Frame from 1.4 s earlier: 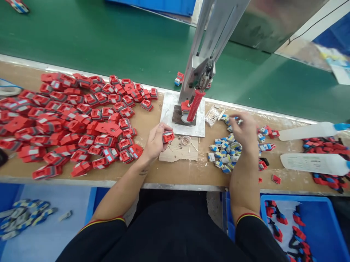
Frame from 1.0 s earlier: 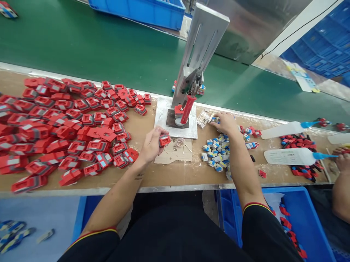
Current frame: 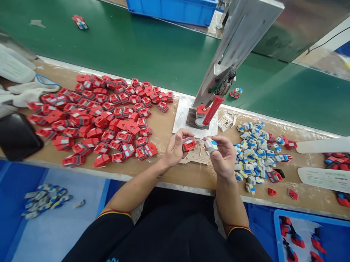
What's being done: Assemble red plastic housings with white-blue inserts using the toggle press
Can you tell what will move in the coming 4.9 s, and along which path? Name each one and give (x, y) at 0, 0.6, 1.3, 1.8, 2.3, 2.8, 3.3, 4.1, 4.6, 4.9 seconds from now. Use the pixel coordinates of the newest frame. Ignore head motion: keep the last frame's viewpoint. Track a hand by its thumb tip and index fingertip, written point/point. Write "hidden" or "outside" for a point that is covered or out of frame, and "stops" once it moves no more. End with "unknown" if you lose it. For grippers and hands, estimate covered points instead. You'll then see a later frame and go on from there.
red plastic housing: (189, 145) (188, 147) (186, 149) (197, 142) (200, 155) (191, 142) (168, 110) (181, 124) (191, 120) (189, 121)
white-blue insert: (211, 146) (199, 149) (198, 151) (197, 151) (200, 167) (192, 152) (170, 120) (180, 131) (184, 127) (186, 125)
red toggle press lever: (213, 111) (213, 111) (213, 111) (213, 111) (213, 111) (213, 111) (213, 111) (213, 111) (222, 117) outside
left hand: (181, 132)/(192, 138) (182, 132)/(189, 141) (191, 125)/(191, 147) (202, 160)/(203, 141) (202, 186)/(206, 151) (194, 165)/(196, 136) (174, 117)/(167, 106) (185, 136)/(185, 122) (182, 130)/(192, 126) (183, 129)/(192, 125)
right hand: (211, 152)/(210, 138) (199, 154)/(200, 146) (196, 160)/(187, 151) (195, 160)/(218, 142) (201, 179)/(204, 146) (224, 153)/(219, 133) (224, 141)/(228, 143) (224, 162)/(225, 160) (235, 148)/(216, 134) unknown

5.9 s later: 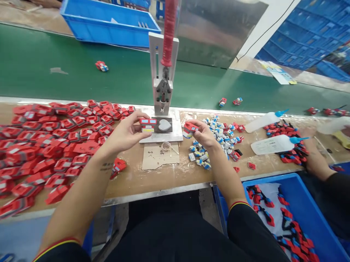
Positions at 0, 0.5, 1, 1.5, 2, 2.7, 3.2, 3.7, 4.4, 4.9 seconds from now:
red plastic housing: (148, 122) (152, 111) (153, 115) (158, 117) (160, 117) (162, 116) (163, 117) (160, 118) stops
white-blue insert: (148, 130) (154, 118) (156, 123) hidden hidden hidden hidden hidden hidden hidden
assembled red housing with insert: (190, 129) (213, 128) (186, 102) (212, 105) stops
red toggle press lever: (170, 29) (170, 29) (170, 29) (170, 29) (169, 102) (171, 119) (160, 112) (162, 114) stops
red plastic housing: (125, 121) (125, 121) (125, 121) (125, 121) (125, 121) (125, 121) (125, 121) (125, 121) (127, 121) (135, 125)
cotton swab: hidden hidden hidden hidden hidden hidden hidden hidden (181, 140) (169, 145)
left hand: (153, 133)/(149, 120) (159, 120)/(150, 110) (158, 124)/(155, 114) (161, 125)/(159, 113) (164, 124)/(162, 112) (164, 124)/(164, 112) (164, 124)/(165, 113) (161, 125)/(164, 112) (129, 126)/(130, 120) (130, 123)/(135, 121)
right hand: (194, 134)/(185, 123) (211, 127)/(199, 118) (184, 104)/(184, 100) (194, 52)/(193, 32) (151, 113)/(156, 93) (165, 122)/(167, 116) (141, 108)/(159, 118) (146, 115)/(159, 122) (176, 143)/(179, 143) (168, 149)/(167, 150)

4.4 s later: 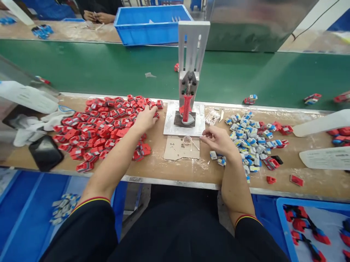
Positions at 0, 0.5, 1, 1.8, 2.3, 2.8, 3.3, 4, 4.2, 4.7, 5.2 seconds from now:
red plastic housing: (155, 114) (161, 117) (168, 124) (184, 137) (183, 137) (177, 133) (180, 136) stops
cotton swab: (203, 136) (191, 140) (192, 139) (193, 134) (195, 133) (191, 139) (190, 136) (192, 135) (191, 134) (191, 134) (195, 137)
left hand: (157, 119)/(157, 114) (157, 115)/(161, 114) (172, 129)/(165, 118) (188, 145)/(186, 134) (187, 145)/(185, 133) (183, 140)/(181, 131) (184, 142)/(185, 135) (183, 140)/(183, 134) stops
right hand: (197, 138)/(201, 139) (189, 143)/(188, 145) (193, 137)/(193, 142) (197, 132)/(197, 139) (201, 132)/(202, 138) (193, 138)/(193, 143) (192, 136)/(193, 139) (197, 133)/(198, 138) (196, 134)/(196, 137) (195, 133)/(195, 137) (199, 136)/(200, 140)

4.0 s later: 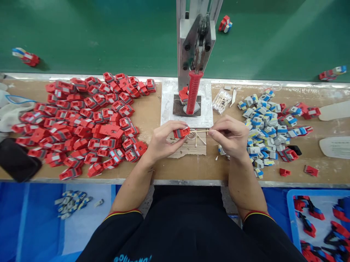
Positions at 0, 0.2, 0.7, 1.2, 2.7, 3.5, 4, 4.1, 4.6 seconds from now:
red plastic housing: (182, 132) (182, 134) (182, 134) (181, 133) (178, 128) (181, 127) (180, 128) (181, 133) (185, 151)
white-blue insert: hidden hidden hidden hidden (235, 120) (190, 136) (188, 138) (187, 143) (190, 164)
left hand: (187, 137)/(187, 130) (188, 138)/(188, 129) (188, 140)/(188, 129) (187, 140)/(185, 128) (184, 138)/(182, 120) (183, 135)/(184, 125) (188, 150)/(184, 128) (187, 152)/(179, 128) (190, 178)/(179, 147)
right hand: (206, 129)/(208, 135) (205, 131)/(206, 135) (203, 129)/(204, 134) (208, 131)/(209, 136) (232, 132)/(233, 113) (191, 140)/(194, 131) (187, 143)/(192, 130) (187, 149)/(191, 124) (193, 178)/(193, 141)

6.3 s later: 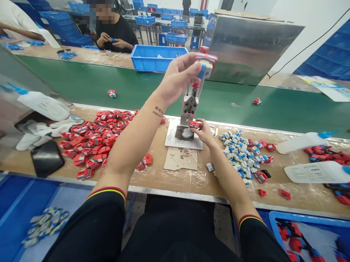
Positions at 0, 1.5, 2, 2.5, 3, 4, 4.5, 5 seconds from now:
red plastic housing: (194, 124) (232, 118) stops
red toggle press lever: (201, 65) (202, 68) (196, 114) (191, 125) (188, 122) stops
red plastic housing: (206, 58) (177, 121) (184, 125) stops
white-blue insert: (205, 70) (179, 127) hidden hidden hidden hidden hidden hidden
red plastic housing: (163, 119) (163, 119) (163, 119) (163, 119) (163, 119) (162, 123) (160, 142) (169, 133)
cotton swab: hidden hidden hidden hidden hidden (213, 132) (200, 142) (189, 150)
left hand: (204, 64)/(209, 59) (180, 128)/(179, 120) (186, 130)/(187, 122) (186, 131)/(187, 123) (185, 131)/(187, 125) (164, 128)/(165, 122) (160, 148)/(164, 142) (166, 134)/(168, 128)
right hand: (189, 129)/(194, 122) (204, 56)/(201, 41) (179, 116)/(180, 112) (192, 125)/(194, 119) (176, 116)/(186, 125) (211, 135)/(212, 146) (209, 139)/(210, 150) (190, 151)/(190, 153)

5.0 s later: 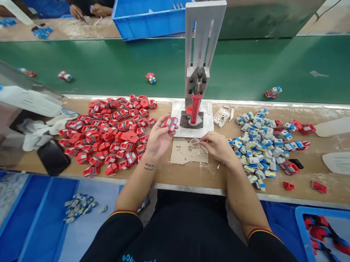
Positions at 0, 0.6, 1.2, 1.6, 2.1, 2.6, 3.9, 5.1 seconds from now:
red plastic housing: (171, 124) (181, 135) (186, 138) stops
left hand: (168, 126)/(170, 117) (196, 145)/(193, 138) (198, 143)/(198, 142) (198, 143)/(199, 143) stops

